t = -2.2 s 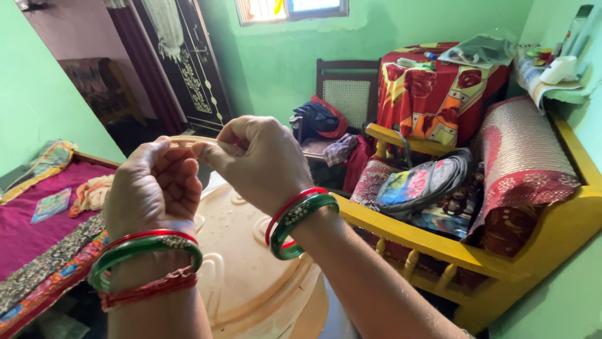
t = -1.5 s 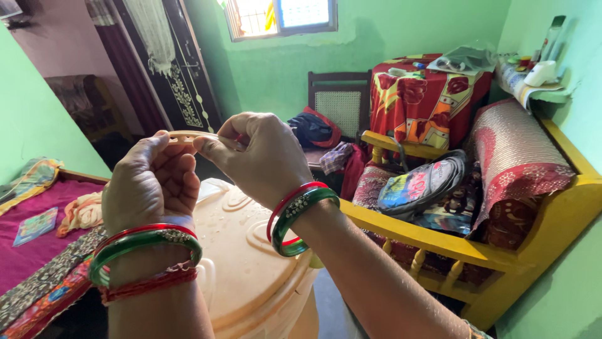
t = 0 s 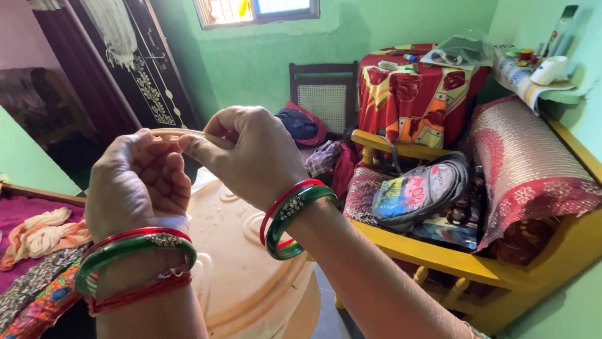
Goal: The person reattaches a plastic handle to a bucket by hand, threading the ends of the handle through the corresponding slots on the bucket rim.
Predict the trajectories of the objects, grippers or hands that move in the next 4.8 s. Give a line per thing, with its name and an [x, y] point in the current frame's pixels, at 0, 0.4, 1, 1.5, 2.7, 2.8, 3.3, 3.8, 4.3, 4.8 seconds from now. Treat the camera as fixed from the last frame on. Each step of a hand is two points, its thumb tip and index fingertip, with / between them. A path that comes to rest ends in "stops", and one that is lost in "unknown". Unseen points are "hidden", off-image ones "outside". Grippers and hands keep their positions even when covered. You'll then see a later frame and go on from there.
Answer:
beige plastic bucket with lid and handle: [239, 254] [249, 272] [230, 258] [227, 251] [228, 252] [228, 252] [229, 247] [235, 247] [239, 220] [253, 220]
left hand: [138, 132]/[152, 140] [148, 158]/[161, 164] [131, 135]/[146, 141] [133, 120]/[145, 131] [150, 133]/[160, 138] [150, 134]/[160, 138] [168, 132]/[175, 135] [173, 129]/[185, 135] [173, 116]/[182, 119] [187, 113]/[196, 118]
right hand: [184, 140]/[210, 145] [191, 164]/[216, 166] [175, 144]/[202, 151] [176, 136]/[204, 140] [187, 163]/[208, 154] [193, 171]/[214, 170] [205, 155]/[223, 158] [209, 146]/[228, 148] [211, 128]/[229, 135] [225, 125]/[239, 126]

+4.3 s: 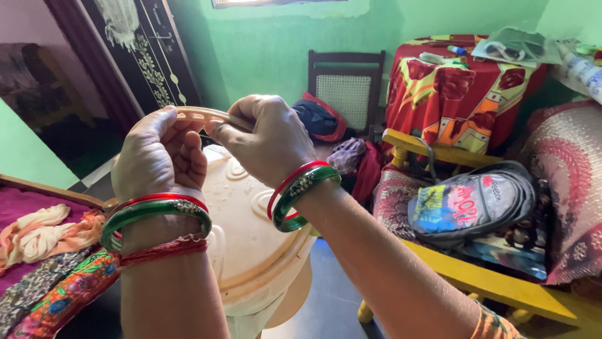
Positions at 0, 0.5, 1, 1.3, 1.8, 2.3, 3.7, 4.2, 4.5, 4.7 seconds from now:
beige plastic bucket with lid and handle: [239, 230] [255, 230] [260, 222] [263, 224] [263, 222] [261, 217] [240, 185] [233, 176] stops
left hand: [164, 108]/[175, 111] [181, 105]/[192, 110] [186, 108]/[195, 114] [190, 107]/[199, 114] [191, 115]/[201, 119] [193, 114]/[200, 120] [161, 56]/[177, 68] [177, 39]/[187, 44] [187, 39]/[201, 48] [187, 42]/[198, 48]
right hand: [209, 124]/[230, 131] [225, 121]/[241, 121] [232, 122]/[246, 125] [234, 124]/[250, 128] [235, 128]/[248, 132] [234, 127]/[248, 131] [207, 69]/[223, 75] [218, 54]/[233, 59] [222, 57]/[238, 64] [221, 60]/[236, 65]

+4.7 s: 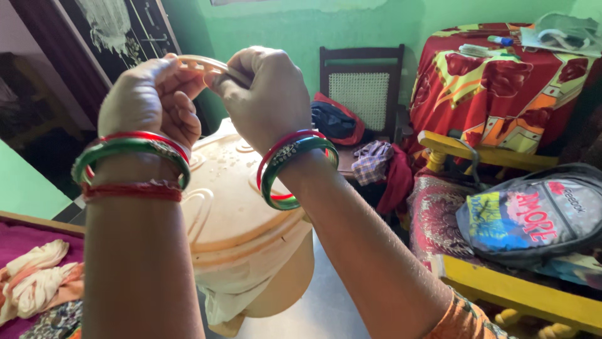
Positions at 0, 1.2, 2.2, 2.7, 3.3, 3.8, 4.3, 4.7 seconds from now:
beige plastic bucket with lid and handle: [232, 209] [230, 178] [212, 170] [214, 166] [224, 149] [231, 149] [233, 150] [228, 144]
left hand: [170, 55]/[183, 63] [157, 63]/[171, 71] [150, 68]/[158, 70] [148, 66]/[157, 69] [161, 54]/[171, 57] [175, 60]/[181, 65] [177, 61]/[186, 62] [175, 57]/[184, 60]
right hand: [209, 76]/[228, 80] [192, 70]/[204, 72] [180, 76]/[191, 79] [179, 72]/[190, 75] [191, 60]/[202, 64] [204, 66]/[212, 69] [206, 63]/[215, 64] [203, 59]/[211, 65]

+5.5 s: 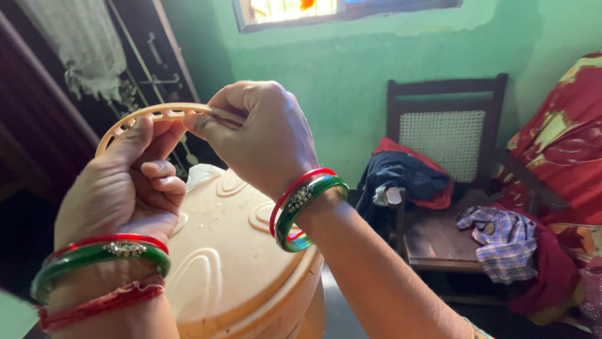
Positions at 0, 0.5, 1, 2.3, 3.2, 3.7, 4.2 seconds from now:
beige plastic bucket with lid and handle: [235, 259] [199, 185] [214, 148] [171, 168] [136, 170] [139, 160] [136, 149]
left hand: [139, 115]/[157, 118] [155, 61]/[168, 65] [177, 32]/[187, 38] [125, 35]/[137, 41] [65, 47]/[79, 51] [81, 49]/[92, 54] [92, 47]/[99, 54]
right hand: [190, 118]/[210, 118] [190, 77]/[195, 51] [218, 45]/[212, 66] [159, 27]/[150, 34] [100, 29]/[95, 46] [114, 35]/[107, 50] [113, 45]/[110, 59]

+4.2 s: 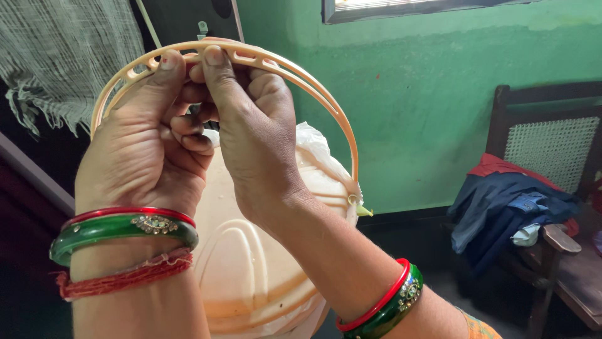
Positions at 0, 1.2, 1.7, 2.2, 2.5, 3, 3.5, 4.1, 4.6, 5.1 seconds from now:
beige plastic bucket with lid and handle: [258, 240] [226, 227] [195, 226] [197, 221] [188, 233] [166, 264] [161, 246] [172, 211] [199, 179] [194, 178]
left hand: [169, 54]/[179, 67] [135, 31]/[147, 45] [93, 41]/[104, 60] [82, 54]/[105, 65] [80, 80]/[105, 89] [48, 91]/[65, 97] [49, 63]/[79, 68] [77, 37]/[100, 45] [104, 12]/[125, 25] [102, 21]/[120, 33]
right hand: [214, 49]/[196, 75] [183, 22]/[169, 54] [143, 35]/[130, 52] [145, 41]/[133, 64] [146, 67]/[134, 68] [117, 71]/[112, 80] [121, 51]/[115, 56] [137, 25]/[133, 42] [158, 0]/[153, 26] [154, 4]/[144, 34]

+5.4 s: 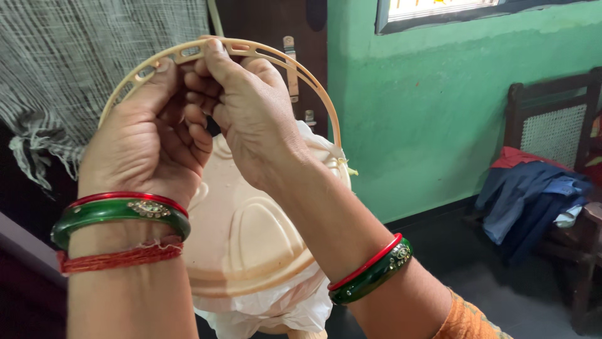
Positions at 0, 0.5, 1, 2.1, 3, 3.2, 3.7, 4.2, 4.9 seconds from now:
beige plastic bucket with lid and handle: [262, 222] [228, 236] [223, 241] [235, 275] [285, 312] [309, 336] outside outside outside
left hand: [165, 53]/[181, 66] [135, 77]/[150, 89] [129, 85]/[144, 97] [134, 120]/[148, 129] [155, 64]/[176, 87] [160, 53]/[183, 79] [137, 66]/[174, 96] [101, 93]/[138, 126] outside/[43, 143]
right hand: [213, 40]/[202, 69] [181, 61]/[172, 91] [176, 70]/[164, 97] [186, 108]/[171, 132] [228, 47]/[212, 74] [255, 30]/[236, 73] [260, 38]/[236, 98] [221, 61]/[196, 96] [133, 88]/[116, 137]

